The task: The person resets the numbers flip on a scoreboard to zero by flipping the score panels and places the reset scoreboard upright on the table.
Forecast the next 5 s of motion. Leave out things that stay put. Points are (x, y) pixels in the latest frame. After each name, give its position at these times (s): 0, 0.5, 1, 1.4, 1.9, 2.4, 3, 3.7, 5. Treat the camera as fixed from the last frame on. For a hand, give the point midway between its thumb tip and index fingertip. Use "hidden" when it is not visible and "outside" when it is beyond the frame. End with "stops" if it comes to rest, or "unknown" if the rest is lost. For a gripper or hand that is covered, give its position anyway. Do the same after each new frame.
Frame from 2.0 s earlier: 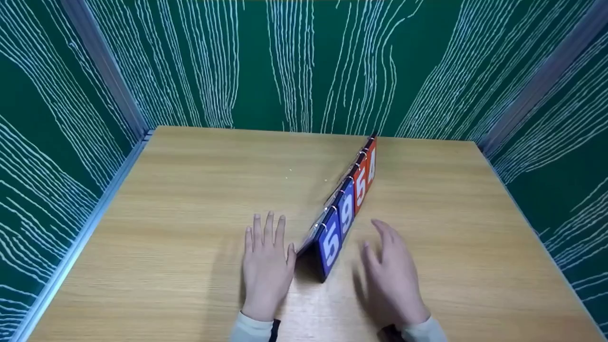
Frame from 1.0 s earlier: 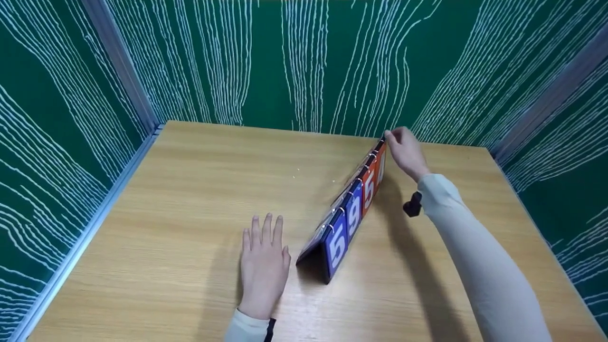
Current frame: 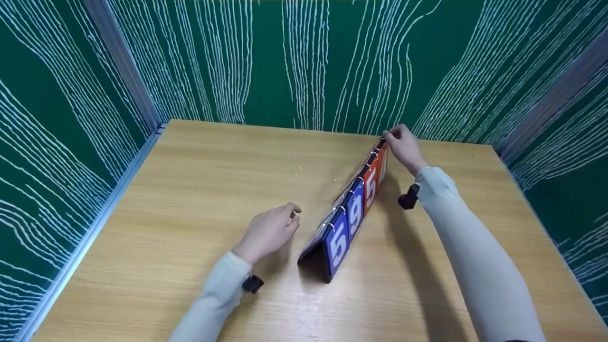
left hand: (314, 213) (331, 217) (336, 216) (334, 220) (331, 223) (331, 226) (331, 228) (329, 228) (320, 241)

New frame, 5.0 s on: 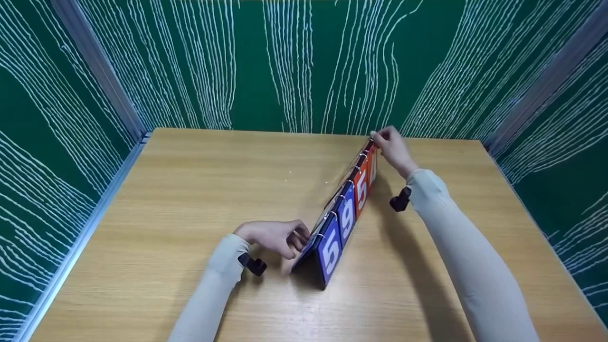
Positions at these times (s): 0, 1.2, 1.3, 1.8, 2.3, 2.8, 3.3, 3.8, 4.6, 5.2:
blue score card (5/6): (307, 248) (307, 246) (307, 245) (308, 246) (310, 247) (311, 247) (310, 246) (314, 236) (302, 220) (295, 203)
left hand: (313, 247) (314, 242) (314, 241) (317, 239) (321, 244) (322, 245) (318, 247) (315, 242) (292, 207) (285, 177)

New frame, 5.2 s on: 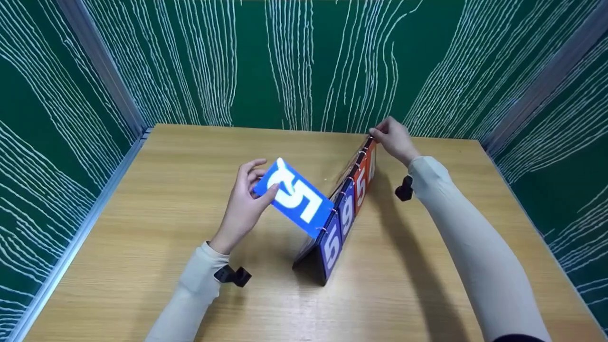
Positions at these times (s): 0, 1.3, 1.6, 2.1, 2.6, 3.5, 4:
blue score card (5/6): (294, 198) (371, 226) (371, 240) (358, 250) (346, 250) (333, 232) (332, 248)
left hand: (285, 171) (362, 230) (366, 243) (368, 259) (362, 267) (365, 266) (337, 220)

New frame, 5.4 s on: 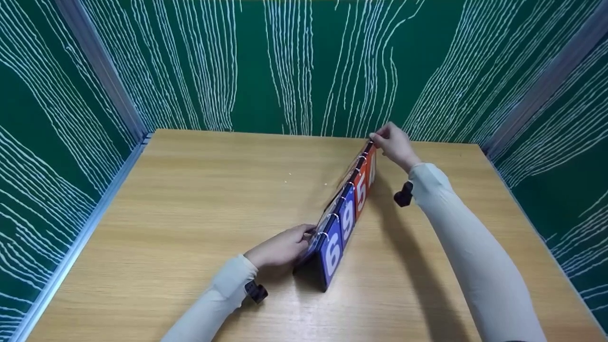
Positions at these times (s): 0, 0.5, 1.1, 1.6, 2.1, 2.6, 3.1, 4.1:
blue score card (6/7): (310, 247) (310, 248) (309, 248) (309, 248) (309, 249) (309, 249) (309, 249) (312, 229)
left hand: (327, 231) (320, 240) (317, 245) (317, 244) (317, 241) (318, 240) (320, 237) (310, 218)

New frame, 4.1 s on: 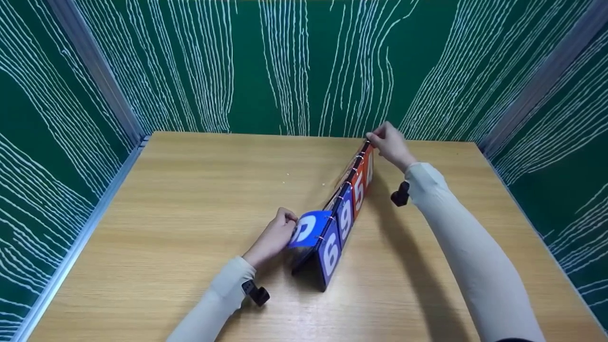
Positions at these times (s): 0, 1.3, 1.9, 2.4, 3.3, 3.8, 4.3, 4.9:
blue score card (6/7): (310, 229) (292, 218) (293, 206) (309, 201) (365, 226) (368, 249) (350, 253) (332, 250)
left hand: (308, 218) (271, 197) (282, 189) (316, 193) (353, 232) (361, 249) (357, 259) (358, 259)

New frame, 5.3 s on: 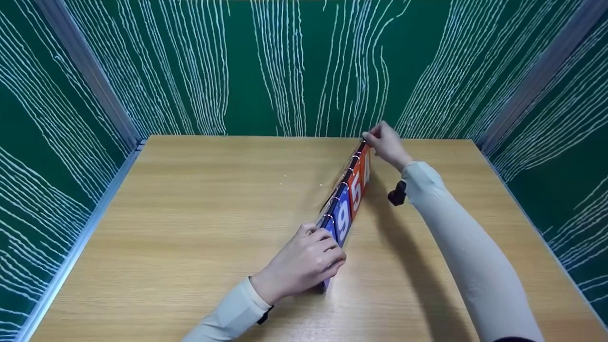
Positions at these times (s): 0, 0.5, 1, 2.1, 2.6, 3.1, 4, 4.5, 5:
left hand: (356, 257) (350, 236) (316, 215) (320, 231) (318, 234) (319, 238) (310, 240) (313, 236) (309, 231)

